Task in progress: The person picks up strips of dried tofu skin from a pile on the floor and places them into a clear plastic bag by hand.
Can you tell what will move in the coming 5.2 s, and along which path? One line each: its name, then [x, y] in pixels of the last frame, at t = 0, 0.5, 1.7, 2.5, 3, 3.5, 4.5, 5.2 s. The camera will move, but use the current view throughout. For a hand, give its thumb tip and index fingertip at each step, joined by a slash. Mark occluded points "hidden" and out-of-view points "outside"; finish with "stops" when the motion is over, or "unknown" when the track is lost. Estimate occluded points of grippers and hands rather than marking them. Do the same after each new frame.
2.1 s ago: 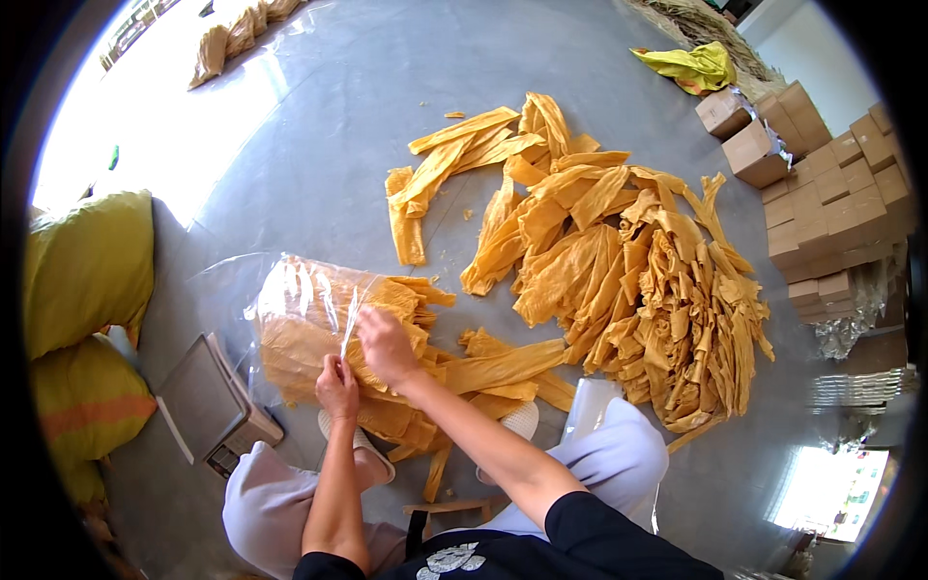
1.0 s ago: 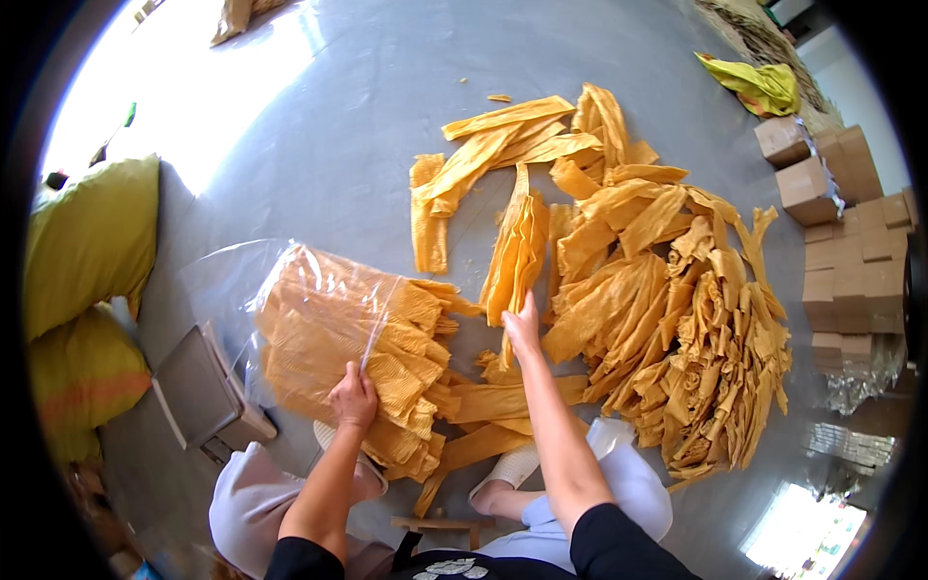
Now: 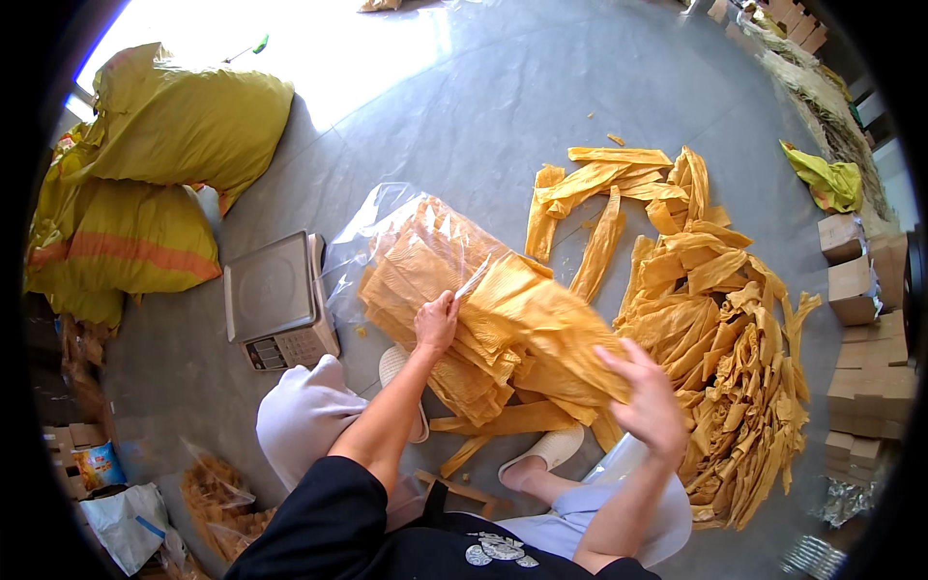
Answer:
clear plastic bag of tofu skin: [423, 270] [416, 267] [420, 261] [420, 271] [418, 266] [424, 298] [418, 293] [419, 290]
bunch of dried tofu skin strips: [548, 322] [499, 297] [489, 280] hidden hidden hidden hidden hidden
dried tofu skin strip: [599, 249] [599, 249] [599, 249] [613, 252] [699, 358] [565, 379] [514, 375] hidden
left hand: [458, 297]/[451, 304] [463, 303]/[457, 305] [459, 310]/[454, 310] [456, 318]/[452, 312] [444, 309]/[438, 316] [474, 338]/[468, 345] [461, 334]/[453, 337] [466, 338]/[460, 344]
right hand: [624, 397]/[600, 348] [542, 352]/[528, 313] [499, 291]/[508, 278] [596, 308]/[600, 306] [639, 338]/[656, 323] [512, 360]/[508, 358] [540, 374]/[539, 362] [655, 324]/[681, 335]

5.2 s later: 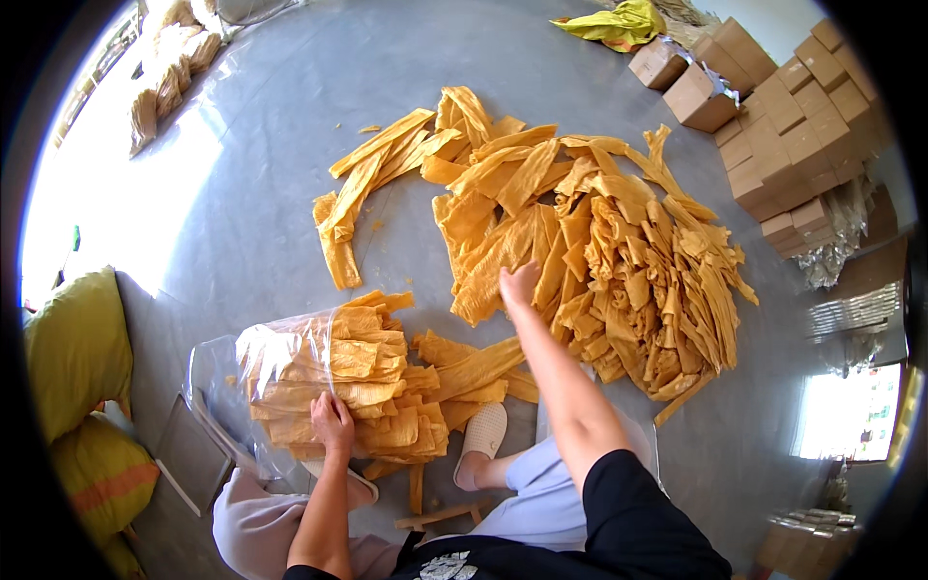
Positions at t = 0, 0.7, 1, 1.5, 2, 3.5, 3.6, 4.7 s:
clear plastic bag of tofu skin: [281, 381] [288, 373] [290, 375] [289, 386] [278, 439] stops
bunch of dried tofu skin strips: [539, 261] [532, 275] [543, 278] [545, 318] [404, 440] [410, 489] [412, 489] [433, 442]
left hand: [337, 398]/[335, 405] [345, 398]/[343, 403] [346, 395]/[344, 400] [346, 393]/[337, 392] [379, 422]/[402, 375] [347, 451]/[366, 426] [348, 450]/[368, 427] [371, 405]/[361, 389]
right hand: [502, 267]/[537, 258] [508, 270]/[546, 247] [535, 286]/[560, 260] [565, 351]/[560, 323] [449, 483]/[421, 432] [452, 508]/[437, 467] [452, 505]/[437, 465] [443, 468]/[444, 438]

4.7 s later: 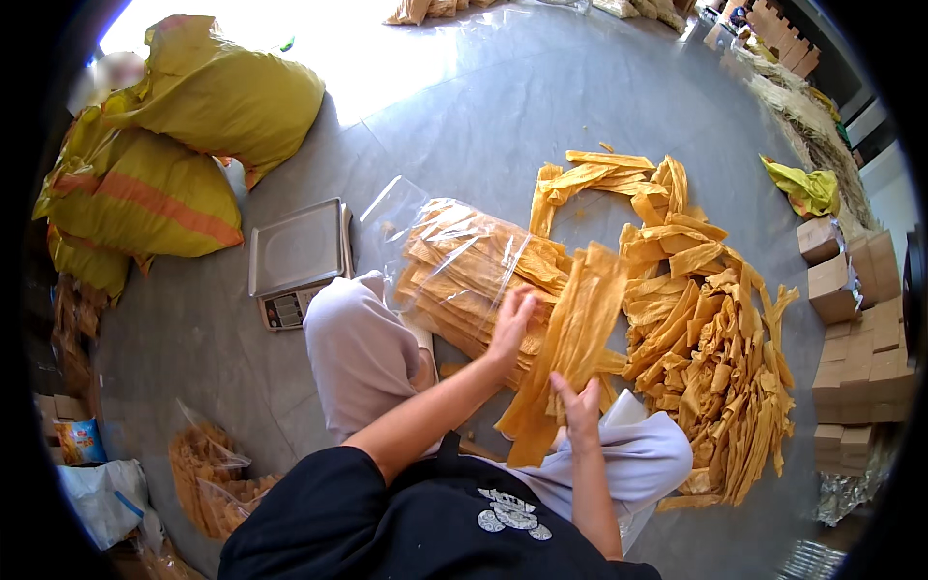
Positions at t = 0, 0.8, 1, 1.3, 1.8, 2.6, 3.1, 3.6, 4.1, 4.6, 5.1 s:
clear plastic bag of tofu skin: [455, 267] [454, 259] [453, 257] [457, 260] [461, 259] [454, 252] [459, 246] [458, 247] [464, 250] [456, 258] [460, 263]
bunch of dried tofu skin strips: [570, 348] [533, 347] [534, 336] [505, 334] [491, 332] hidden hidden hidden hidden hidden hidden
bunch of dried tofu skin strips: hidden hidden hidden hidden hidden [669, 334] [666, 339] [672, 346] [669, 352] [683, 342] [698, 330]
left hand: [532, 302]/[529, 290] [486, 299]/[481, 306] [490, 301]/[482, 305] [484, 304]/[476, 309] [485, 310]/[476, 314] [478, 276]/[472, 252] [487, 292]/[481, 264] [488, 294]/[483, 265] [491, 294]/[487, 265] [493, 290]/[487, 263] [566, 299]/[552, 241]
right hand: [555, 376]/[566, 360] [543, 364]/[549, 328] [526, 345]/[530, 308] [499, 320]/[496, 296] [558, 342]/[554, 345] [657, 339]/[667, 337] [649, 330]/[676, 349] [658, 351]/[684, 355] [665, 360]/[676, 355] [676, 363]/[684, 354] [692, 396]/[701, 352]

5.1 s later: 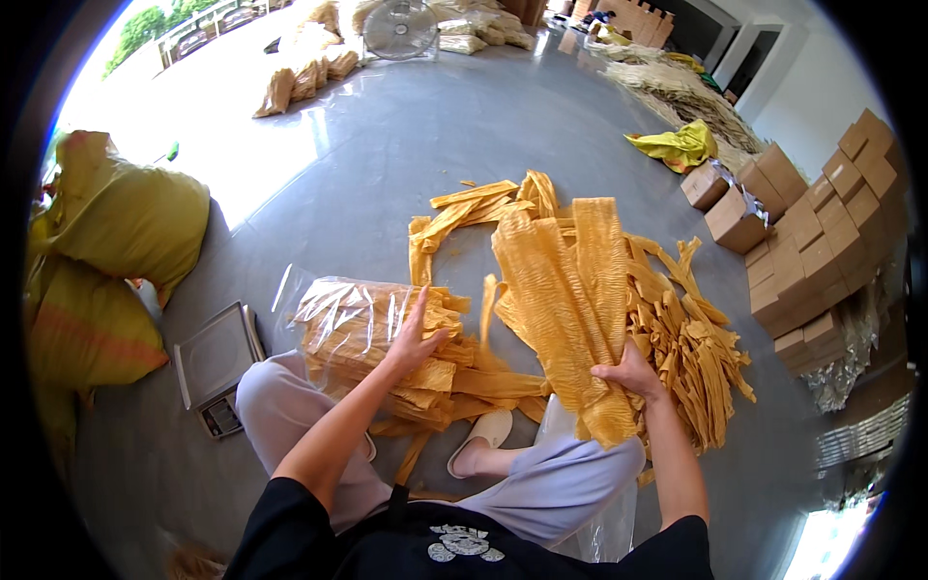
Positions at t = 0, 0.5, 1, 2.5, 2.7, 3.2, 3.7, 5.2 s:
bunch of dried tofu skin strips: [573, 312] [545, 336] [499, 360] [460, 414] [449, 423] [449, 420] [452, 419] [427, 428]
left hand: [447, 332]/[419, 285] [450, 326]/[449, 300] [380, 325]/[401, 320] [441, 394]/[450, 380] [436, 390]/[443, 377] [433, 383]/[448, 378] [424, 374]/[443, 369] [441, 391]/[453, 386]
right hand: [592, 371]/[588, 330] [564, 423]/[560, 371] [537, 438]/[536, 387] [500, 415]/[500, 399] [549, 398]/[551, 387] [484, 432]/[490, 405] [504, 422]/[513, 391] [456, 429]/[468, 385]

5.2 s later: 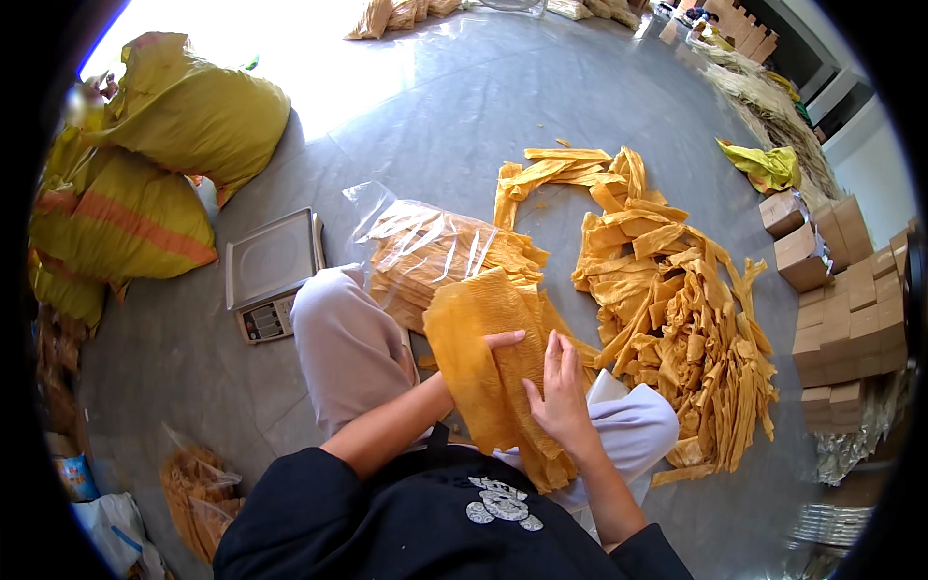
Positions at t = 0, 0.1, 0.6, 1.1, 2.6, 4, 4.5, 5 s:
bunch of dried tofu skin strips: [496, 370] [492, 369] [520, 354] [519, 361] [520, 350] [524, 284] [536, 302] [506, 301]
left hand: [519, 336]/[529, 334] [515, 339]/[525, 337] [478, 293]/[490, 286] [480, 291]/[502, 291] [539, 322]/[534, 299] [444, 271]/[441, 275] [459, 277]/[454, 280] [463, 273]/[456, 278]
right hand: [525, 378]/[550, 335] [503, 384]/[534, 334] [589, 363]/[623, 327] [558, 376]/[575, 339] [509, 367]/[541, 320] [519, 287]/[499, 266] [506, 305]/[489, 289] [472, 301]/[467, 285]

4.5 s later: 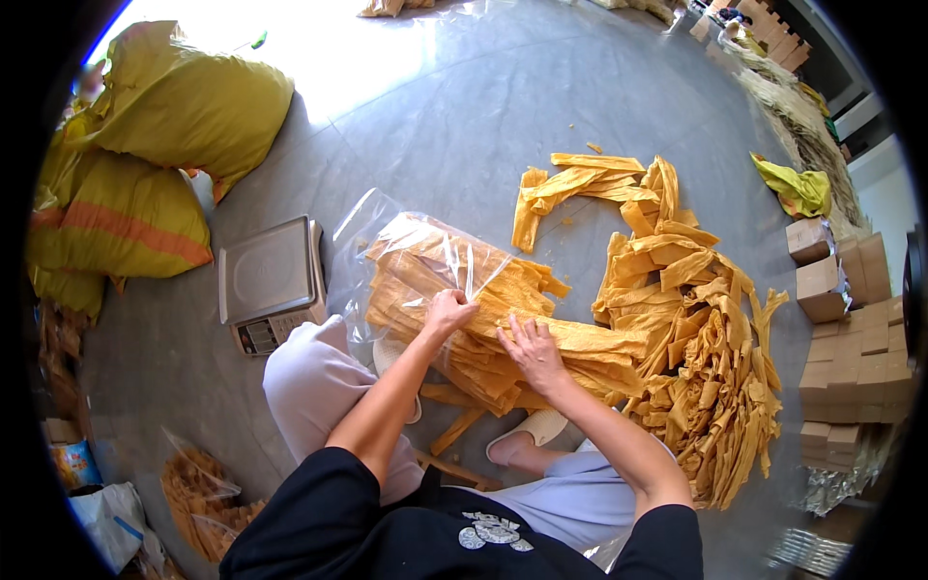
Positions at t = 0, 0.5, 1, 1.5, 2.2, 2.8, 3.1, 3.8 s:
bunch of dried tofu skin strips: [551, 345] [519, 338] [509, 332] [498, 330] hidden hidden hidden hidden
left hand: [469, 309]/[463, 311] [473, 306]/[465, 311] [469, 312]/[461, 314] [473, 312]/[470, 311] [382, 255]/[363, 247] [368, 246]/[356, 241] [461, 285]/[448, 284] [456, 291]/[451, 293]
right hand: [519, 346]/[501, 326] [482, 336]/[477, 317] [550, 345]/[577, 315] [564, 350]/[575, 342] [542, 357]/[569, 339] [506, 353]/[546, 331] [515, 346]/[550, 334] [520, 325]/[547, 325]

